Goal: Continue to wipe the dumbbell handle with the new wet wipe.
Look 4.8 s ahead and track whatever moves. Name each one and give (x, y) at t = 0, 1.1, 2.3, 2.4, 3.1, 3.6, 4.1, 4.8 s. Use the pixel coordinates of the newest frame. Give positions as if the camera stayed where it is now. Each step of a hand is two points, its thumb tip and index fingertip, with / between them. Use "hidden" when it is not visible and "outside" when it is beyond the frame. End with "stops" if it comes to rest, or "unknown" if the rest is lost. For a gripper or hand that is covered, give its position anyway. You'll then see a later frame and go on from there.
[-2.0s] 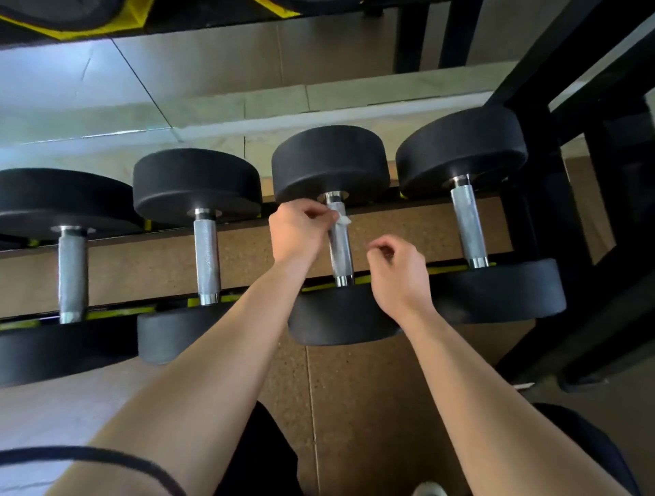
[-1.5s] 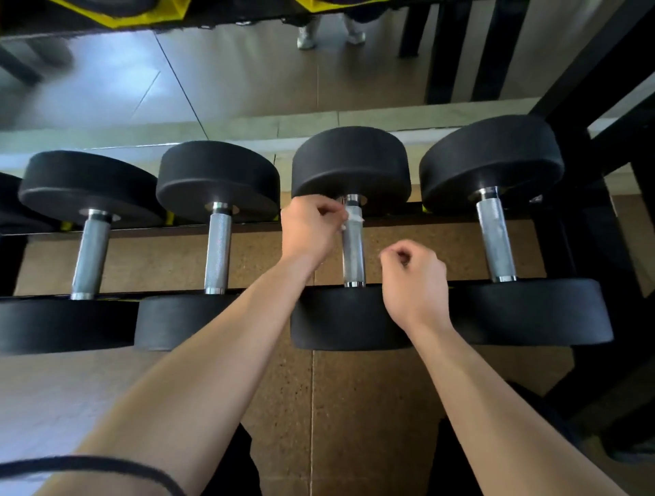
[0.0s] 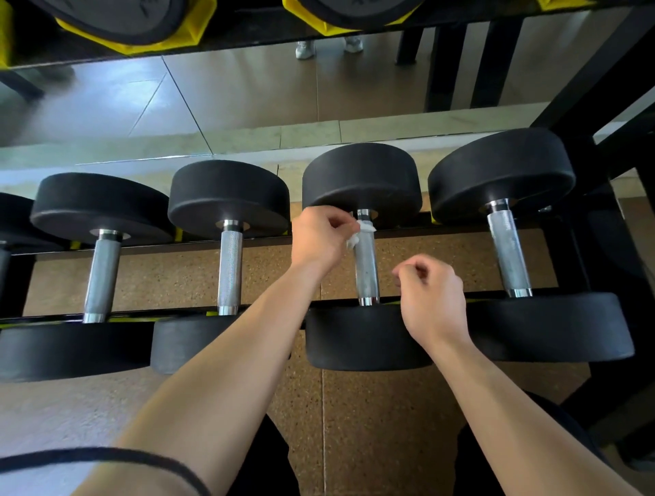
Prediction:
small white wet wipe: (361, 230) (367, 242) (365, 291) (368, 291) (376, 238) (380, 285) (375, 286) (361, 259)
left hand: (357, 223)/(357, 224) (330, 245)/(339, 240) stops
right hand: (405, 264)/(392, 271) (375, 242)/(365, 231) (357, 291)/(365, 283) (360, 292)/(365, 282) (375, 231)/(376, 229) (379, 288)/(379, 281) (374, 289)/(375, 282) (360, 254)/(358, 246)

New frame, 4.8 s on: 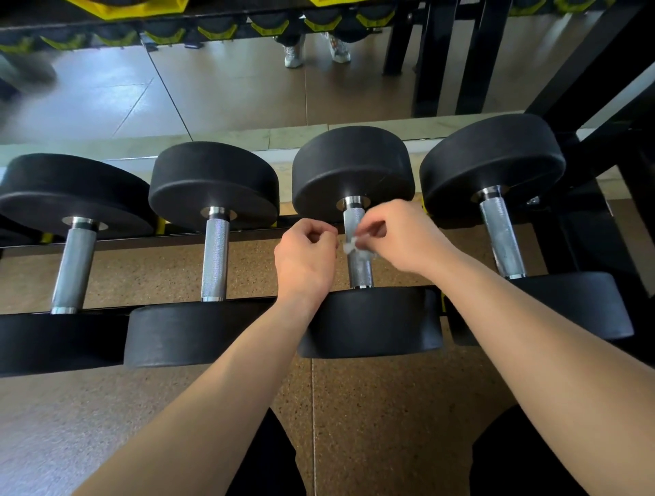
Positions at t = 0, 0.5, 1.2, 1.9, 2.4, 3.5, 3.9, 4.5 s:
small white wet wipe: (354, 246) (354, 236) (355, 229) (365, 235) (361, 227) (204, 241) (204, 227) (210, 267)
left hand: (325, 232)/(336, 226) (345, 237)/(351, 230) (354, 229)/(350, 223) (365, 228)/(363, 229) (360, 224)/(359, 221) (200, 242)/(195, 237) (197, 227)/(200, 225) (204, 262)/(198, 266)
right hand: (354, 241)/(351, 233) (351, 227)/(353, 219) (401, 226)/(390, 224) (400, 229)/(390, 230) (394, 232)/(385, 231) (235, 243)/(229, 243) (226, 254)/(217, 255) (227, 254)/(219, 260)

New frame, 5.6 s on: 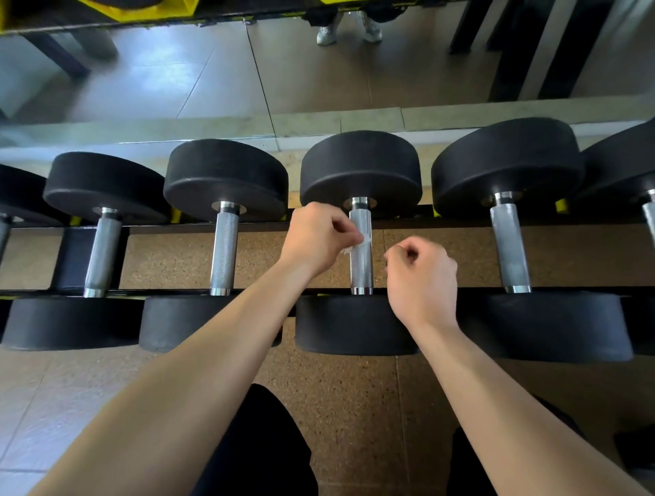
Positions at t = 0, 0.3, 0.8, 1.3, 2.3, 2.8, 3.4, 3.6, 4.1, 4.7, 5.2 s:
small white wet wipe: (361, 241) (365, 267) (373, 216) (361, 256) (360, 285) (345, 237) (368, 230) (370, 261) (374, 272) (369, 232) (357, 239)
left hand: (362, 236)/(357, 239) (363, 264)/(358, 262) (336, 230)/(344, 221) (319, 234)/(331, 227) (321, 234)/(333, 228) (318, 235)/(331, 228) (318, 233)/(331, 226) (319, 235)/(333, 227) (322, 234)/(335, 227) (320, 234)/(334, 227) (348, 233)/(355, 230)
right hand: (397, 246)/(385, 252) (391, 245)/(383, 244) (375, 220)/(375, 209) (358, 253)/(361, 246) (356, 277)/(353, 277) (346, 242)/(343, 243) (367, 227)/(366, 228) (367, 256)/(369, 253) (374, 266)/(374, 262) (368, 227)/(365, 225) (352, 232)/(352, 229)

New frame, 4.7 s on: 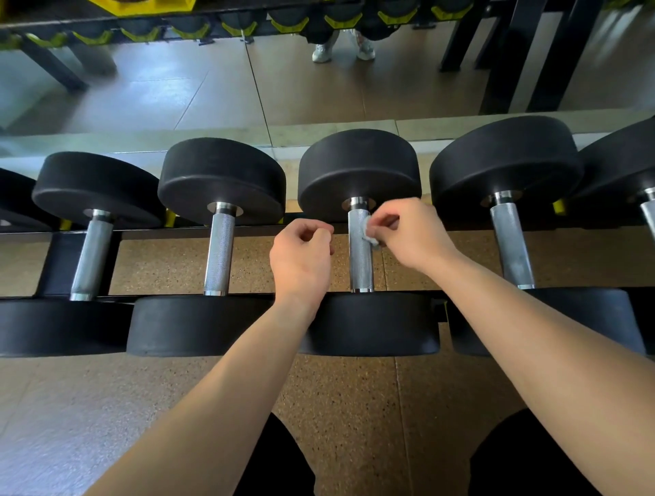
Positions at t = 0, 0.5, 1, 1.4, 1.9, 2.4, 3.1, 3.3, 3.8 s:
small white wet wipe: (368, 231) (357, 237) (353, 214) (350, 222) (351, 237) (348, 228) (374, 260) (356, 254) (200, 246)
left hand: (318, 233)/(333, 225) (347, 231)/(354, 228) (355, 216)/(351, 210) (350, 226)/(349, 222) (354, 235)/(351, 231) (351, 227)/(348, 223) (375, 267)/(371, 263) (361, 245)/(358, 241) (205, 243)/(204, 237)
right hand: (367, 226)/(364, 225) (352, 231)/(351, 227) (402, 242)/(388, 240) (399, 243)/(388, 247) (399, 243)/(388, 249) (395, 243)/(387, 249) (394, 244)/(386, 248) (390, 244)/(382, 250) (241, 254)/(242, 255)

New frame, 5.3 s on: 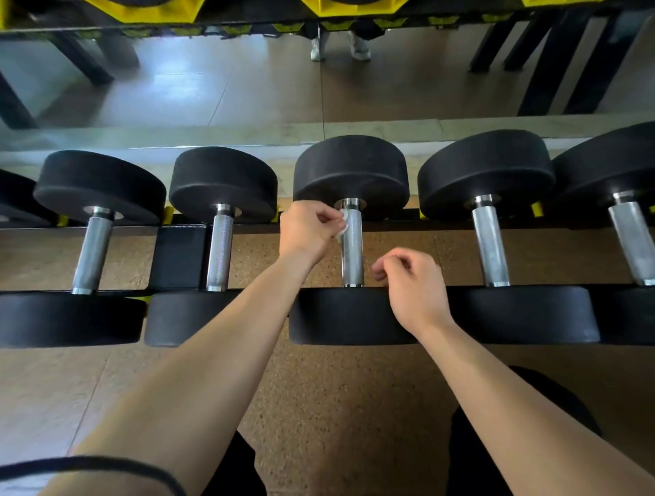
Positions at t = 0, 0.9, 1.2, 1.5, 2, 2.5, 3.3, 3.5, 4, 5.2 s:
small white wet wipe: (343, 224) (362, 217) (364, 245) (358, 250) (348, 232) (370, 229) (353, 241) (355, 215) (364, 234) (344, 225)
left hand: (344, 221)/(344, 217) (367, 209)/(366, 209) (363, 254)/(360, 247) (361, 256)/(358, 249) (353, 229)/(350, 224) (368, 233)/(364, 229) (316, 232)/(328, 224) stops
right hand: (386, 255)/(372, 264) (391, 254)/(376, 264) (391, 252)/(377, 263) (391, 253)/(377, 263) (391, 254)/(378, 265) (370, 241)/(365, 226) (354, 240)/(353, 235) (358, 216)/(356, 214) (362, 233)/(362, 231) (345, 227)/(346, 226)

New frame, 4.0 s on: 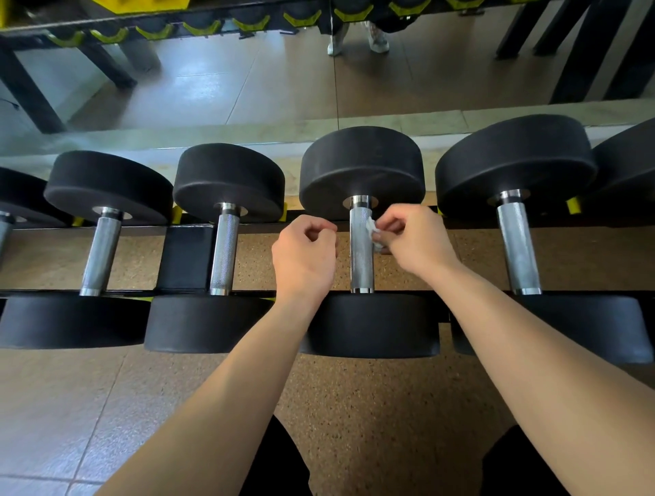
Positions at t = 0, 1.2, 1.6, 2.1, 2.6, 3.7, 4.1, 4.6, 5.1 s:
small white wet wipe: (375, 234) (353, 225) (365, 243) (375, 273) (377, 271) (366, 241) (336, 217) (356, 224) (234, 225)
left hand: (324, 231)/(336, 225) (323, 231)/(336, 224) (324, 232)/(337, 225) (325, 229)/(339, 225) (324, 231)/(337, 226) (363, 241)/(357, 232) (335, 218)/(334, 209) (356, 227)/(355, 219) (225, 228)/(230, 221)
right hand: (372, 233)/(372, 230) (353, 227)/(354, 225) (359, 237)/(360, 235) (370, 273)/(374, 265) (376, 268)/(375, 262) (368, 232)/(365, 225) (373, 244)/(370, 236) (387, 234)/(383, 233) (249, 223)/(246, 227)

